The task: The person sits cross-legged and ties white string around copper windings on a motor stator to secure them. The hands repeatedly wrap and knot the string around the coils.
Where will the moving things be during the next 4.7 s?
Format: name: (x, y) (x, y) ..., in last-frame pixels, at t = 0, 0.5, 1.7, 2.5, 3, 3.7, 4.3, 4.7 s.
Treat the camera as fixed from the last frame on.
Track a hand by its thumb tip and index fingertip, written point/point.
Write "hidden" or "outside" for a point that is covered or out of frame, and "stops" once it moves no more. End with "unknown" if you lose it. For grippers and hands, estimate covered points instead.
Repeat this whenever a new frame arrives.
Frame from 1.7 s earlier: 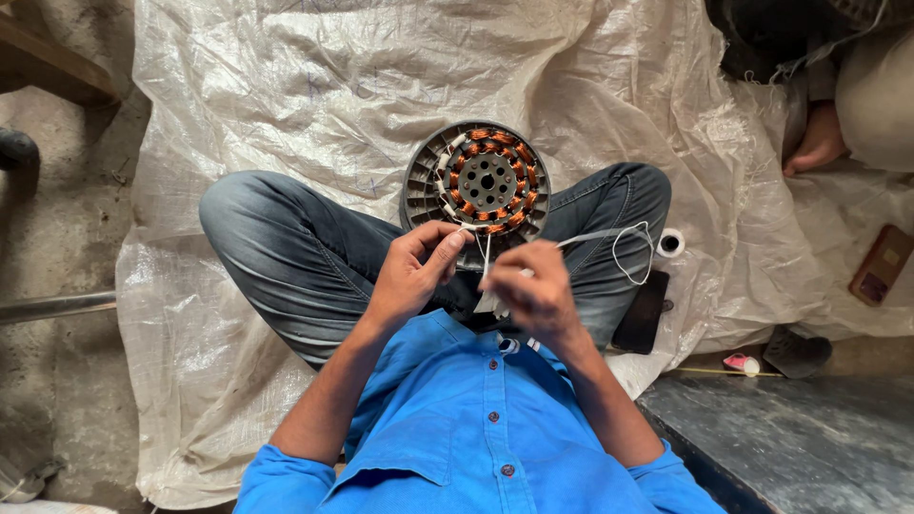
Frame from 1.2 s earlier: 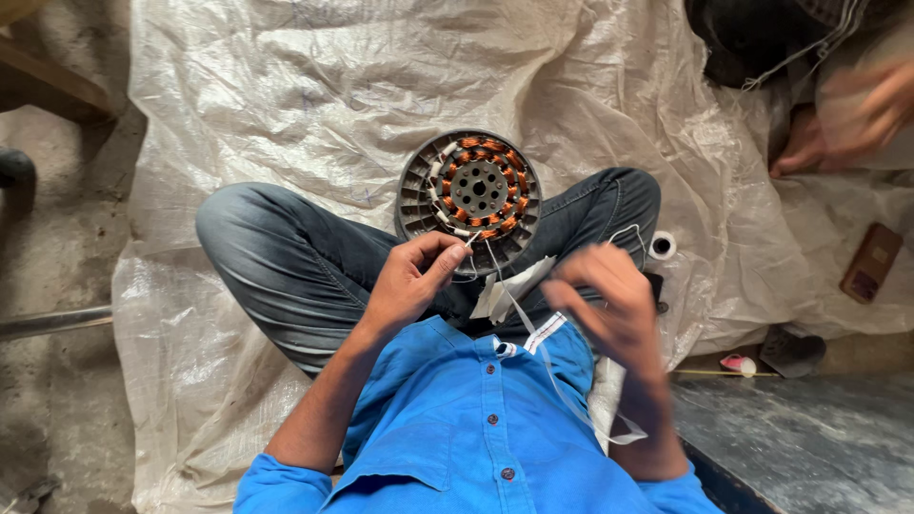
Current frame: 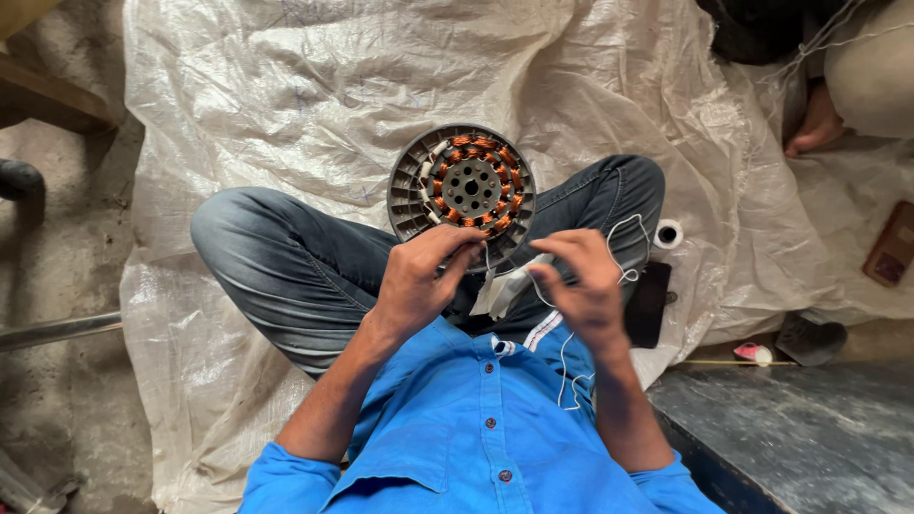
white string: (550, 297) (550, 294) (543, 307) (517, 288) (520, 291) (530, 332) (511, 329) (503, 316)
round motor stator with copper windings: (471, 187) (473, 187) (472, 181) (465, 170) (459, 177) (471, 191) (478, 186) (478, 186)
left hand: (479, 251)/(481, 233) (464, 245)/(468, 220) (471, 244)/(466, 225) (466, 240)/(457, 221) (463, 240)/(457, 226) (472, 245)/(458, 225) (465, 325)/(460, 316) (450, 320)/(433, 316)
right hand: (526, 264)/(539, 241) (474, 298)/(480, 286) (470, 306)/(473, 311) (413, 182)/(424, 190) (413, 163)/(419, 169) (434, 310)/(441, 301) (537, 341)/(541, 337) (543, 325)/(538, 317)

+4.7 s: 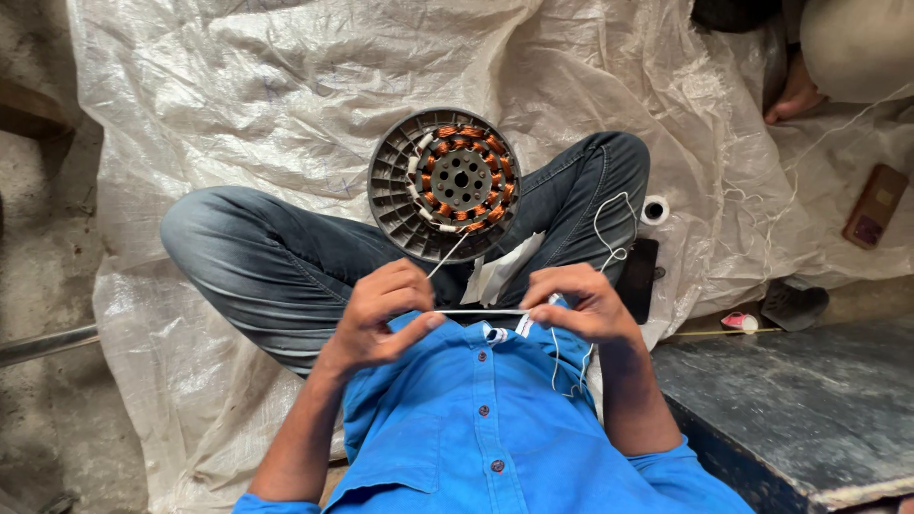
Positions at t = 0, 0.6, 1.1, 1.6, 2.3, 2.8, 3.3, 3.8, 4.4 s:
white string: (493, 311) (437, 313) (477, 307) (510, 335) (524, 352) (531, 344) (516, 325) (523, 292) (516, 284)
left hand: (439, 320)/(422, 318) (318, 264)/(314, 291) (382, 265)/(363, 277) (493, 305)/(472, 299) (506, 318)/(486, 309) (537, 292)/(544, 270) (529, 279)/(527, 269) (506, 284)/(498, 262) (495, 286)/(495, 269)
right hand: (534, 317)/(528, 309) (624, 247)/(637, 242) (626, 269)/(633, 260) (621, 268)/(627, 254) (649, 268)/(656, 265) (562, 274)/(570, 264) (535, 272)/(524, 252) (541, 260)/(537, 240) (522, 278)/(514, 265)

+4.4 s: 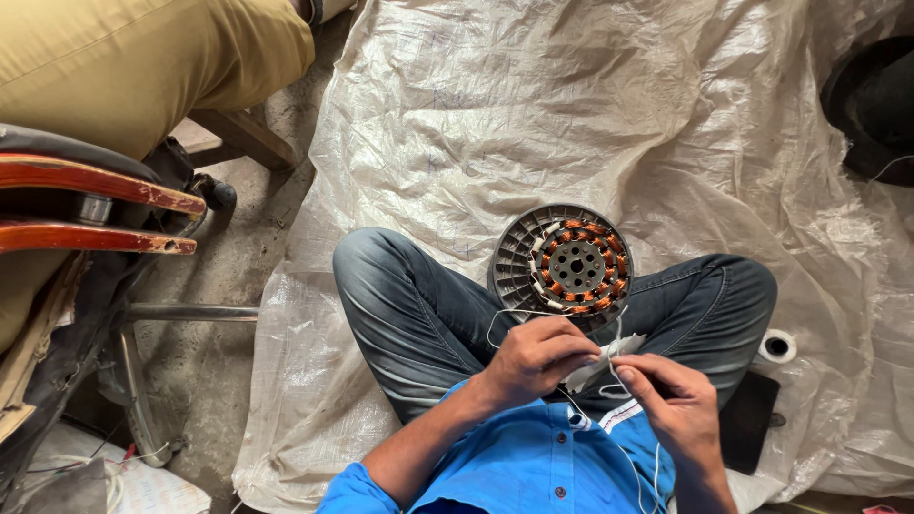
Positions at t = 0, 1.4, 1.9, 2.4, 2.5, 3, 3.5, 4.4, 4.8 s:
white string: (614, 371) (593, 400) (586, 388) (573, 383) (571, 382) (569, 383) (570, 385) (569, 383) (532, 359)
left hand: (594, 364)/(597, 348) (575, 348)/(568, 338) (570, 345)/(573, 352) (559, 317)/(558, 302) (562, 319)/(559, 299) (562, 316)/(560, 300) (578, 319)/(577, 303) (571, 344)/(567, 333) (590, 382)/(590, 370)
right hand: (621, 369)/(616, 355) (596, 367)/(597, 357) (607, 341)/(614, 335) (613, 304)/(618, 304) (604, 299)/(608, 299) (597, 285)/(600, 286) (589, 295)/(594, 289) (589, 321)/(598, 299) (518, 448)/(500, 420)

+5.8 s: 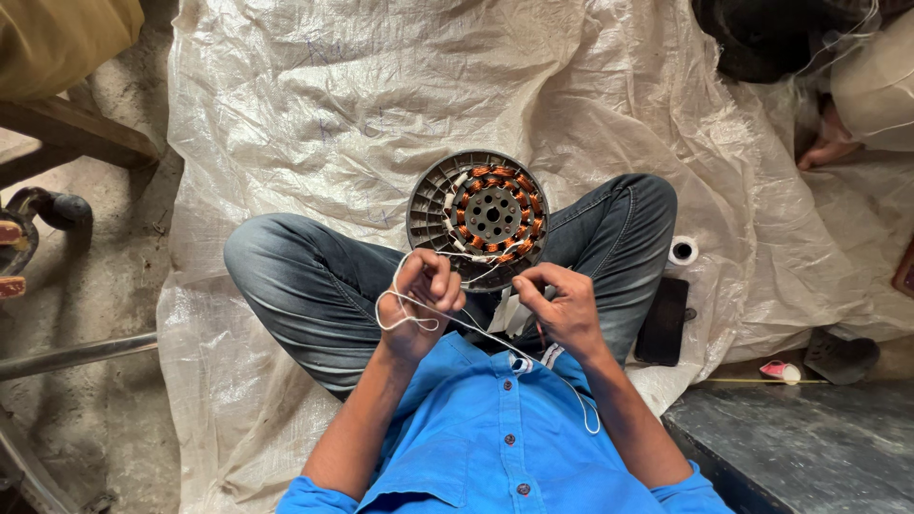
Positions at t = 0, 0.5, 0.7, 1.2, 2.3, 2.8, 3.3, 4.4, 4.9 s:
white string: (457, 320) (478, 292) (481, 288) (455, 311) (497, 293) (513, 310) (531, 340) (546, 389) (549, 388)
left hand: (413, 263)/(437, 269) (418, 270)/(456, 282) (421, 274)/(453, 284) (443, 331)/(468, 341) (475, 288)/(494, 296) (480, 291)/(498, 301) (482, 294)/(499, 300) (477, 287)/(497, 292) (473, 284)/(493, 288)
right hand: (518, 281)/(518, 281) (669, 291)/(659, 283) (705, 245)/(721, 247) (521, 279)/(538, 252) (501, 323)/(506, 310) (501, 293)/(513, 277) (533, 338)/(538, 320) (502, 288)/(512, 283) (492, 297)/(494, 286)

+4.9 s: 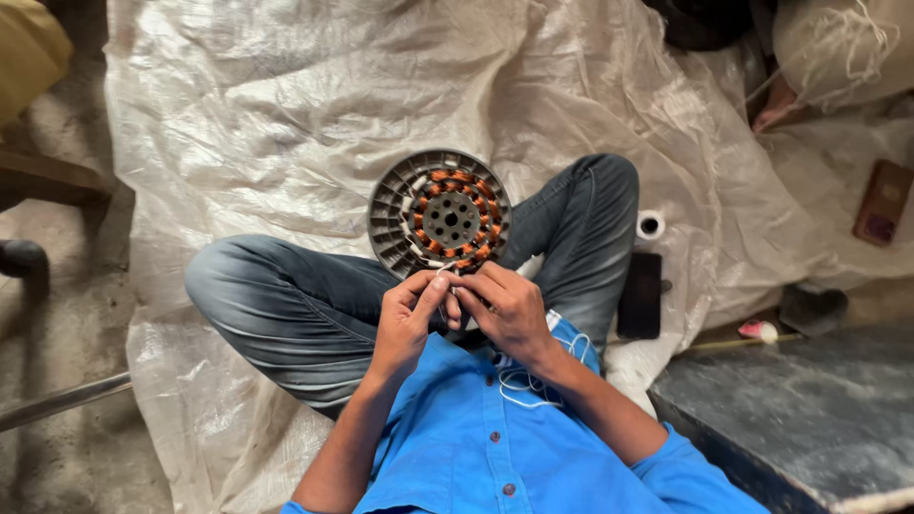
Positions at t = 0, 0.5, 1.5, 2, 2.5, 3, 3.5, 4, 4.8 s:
white string: (526, 378) (452, 337) (522, 378) (523, 377) (523, 379) (527, 376) (523, 376) (521, 378) (510, 362)
round motor stator with copper windings: (451, 220) (445, 222) (448, 219) (448, 220) (450, 219) (453, 212) (451, 212) (449, 212) (436, 205)
left hand: (440, 283)/(461, 285) (419, 267)/(417, 254) (452, 279)/(448, 266) (448, 274)/(445, 262) (449, 277)/(454, 259) (457, 277)/(466, 256) (460, 271)/(460, 251) (462, 271)/(460, 254) (456, 268)/(447, 252)
right hand: (461, 294)/(462, 283) (456, 387)/(462, 377) (466, 292)/(467, 282) (454, 298)/(452, 286) (454, 326)/(455, 321) (493, 324)/(489, 329) (477, 322)/(475, 328) (461, 335)/(463, 337) (395, 210)/(408, 213)

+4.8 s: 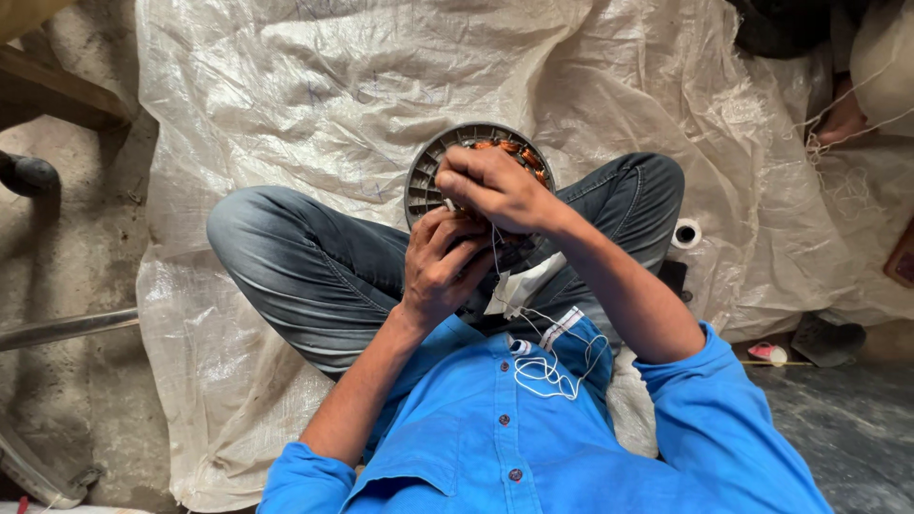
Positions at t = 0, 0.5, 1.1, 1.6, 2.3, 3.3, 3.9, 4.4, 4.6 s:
white string: (540, 357) (538, 366) (550, 349) (523, 349) (486, 376) (504, 370) (508, 367) stops
left hand: (493, 253)/(488, 235) (489, 249)/(485, 230) (506, 312)/(500, 305) (453, 325)/(446, 284) (446, 336)/(444, 323) (485, 274)/(482, 258) (500, 288)/(494, 276) (480, 275)/(489, 283) (454, 266)/(475, 285)
right hand: (443, 185)/(453, 189) (487, 289)/(493, 282) (647, 305)/(633, 312) (531, 346)/(515, 333) (500, 300)/(512, 291) (538, 284)/(537, 272) (505, 297)/(504, 272) (523, 296)/(526, 286) (516, 288)/(523, 276)

